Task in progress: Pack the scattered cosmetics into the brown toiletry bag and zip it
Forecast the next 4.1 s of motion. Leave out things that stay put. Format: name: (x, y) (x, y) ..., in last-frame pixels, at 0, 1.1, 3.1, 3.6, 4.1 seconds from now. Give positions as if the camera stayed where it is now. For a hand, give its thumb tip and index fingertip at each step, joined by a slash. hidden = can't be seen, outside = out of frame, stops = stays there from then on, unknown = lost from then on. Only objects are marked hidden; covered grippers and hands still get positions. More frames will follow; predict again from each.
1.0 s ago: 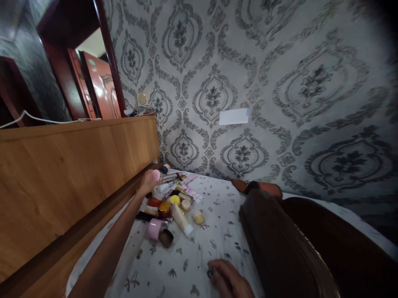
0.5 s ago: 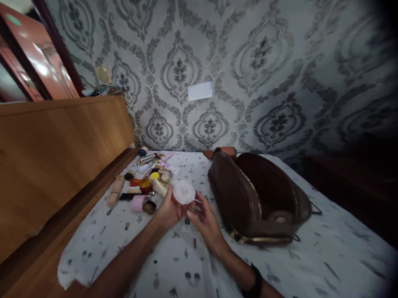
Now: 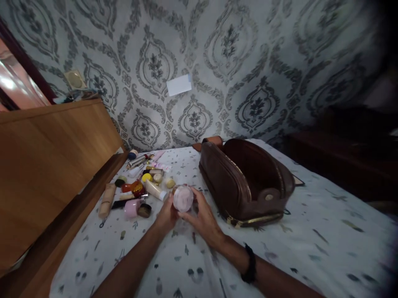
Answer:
clear jar with pink lid: (183, 199) (181, 202) hidden hidden (238, 160)
left hand: (172, 190)/(183, 186) (184, 211)/(174, 187) (273, 228)/(271, 216) (268, 227)/(271, 217) (261, 225)/(265, 216)

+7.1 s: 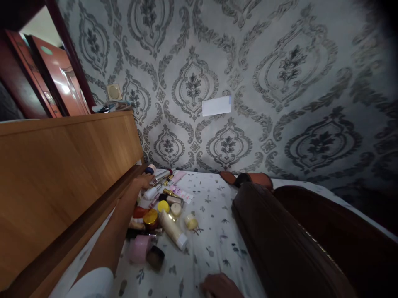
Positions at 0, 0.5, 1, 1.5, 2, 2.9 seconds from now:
square gold and black compact: hidden (142, 182) (198, 262) (203, 277) (203, 275) outside
left hand: (154, 182)/(154, 178) (150, 196)/(145, 174) outside/(192, 227) outside/(201, 253) outside/(199, 256) outside/(210, 283)

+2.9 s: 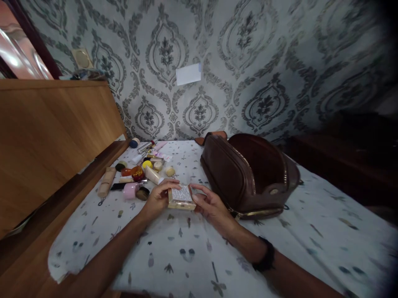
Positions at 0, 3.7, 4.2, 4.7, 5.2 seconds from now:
square gold and black compact: (182, 197) (254, 167) (262, 169) hidden hidden
left hand: (180, 197)/(180, 190) (246, 186)/(264, 170) (228, 192)/(241, 174) (177, 191)/(184, 181) (153, 179)/(151, 168)
right hand: (192, 195)/(189, 186) (244, 163)/(251, 167) (278, 216)/(262, 199) (241, 219)/(224, 208) (172, 203)/(166, 204)

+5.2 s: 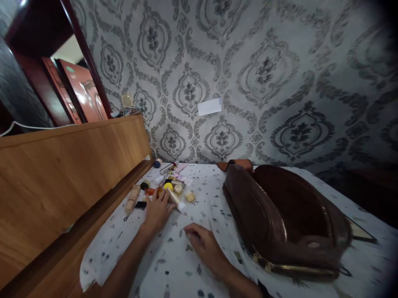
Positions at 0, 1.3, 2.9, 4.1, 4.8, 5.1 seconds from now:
red jar with gold lid: (158, 196) (158, 196) (158, 196) (158, 196) (170, 196) (190, 213)
left hand: (172, 203)/(172, 192) (152, 193)/(150, 188) (161, 163)/(159, 160) (159, 182)/(158, 184) (169, 191)/(170, 187) (186, 211)/(188, 202)

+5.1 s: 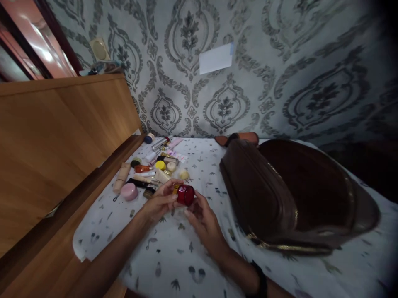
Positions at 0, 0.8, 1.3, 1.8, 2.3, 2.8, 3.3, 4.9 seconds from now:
red jar with gold lid: (184, 195) (187, 205) (194, 208) (215, 212) (225, 218) (222, 229) (232, 217) hidden
left hand: (179, 197)/(182, 184) (187, 213)/(184, 191) (193, 211)/(188, 191) (217, 219)/(212, 192) (228, 219)/(222, 201) (216, 233)/(221, 209) (231, 219)/(223, 206) (291, 203)/(290, 199)
right hand: (186, 209)/(190, 191) (184, 214)/(186, 196) (187, 223)/(194, 194) (211, 229)/(216, 197) (221, 238)/(220, 205) (241, 240)/(217, 215) (244, 224)/(224, 215) (248, 228)/(221, 223)

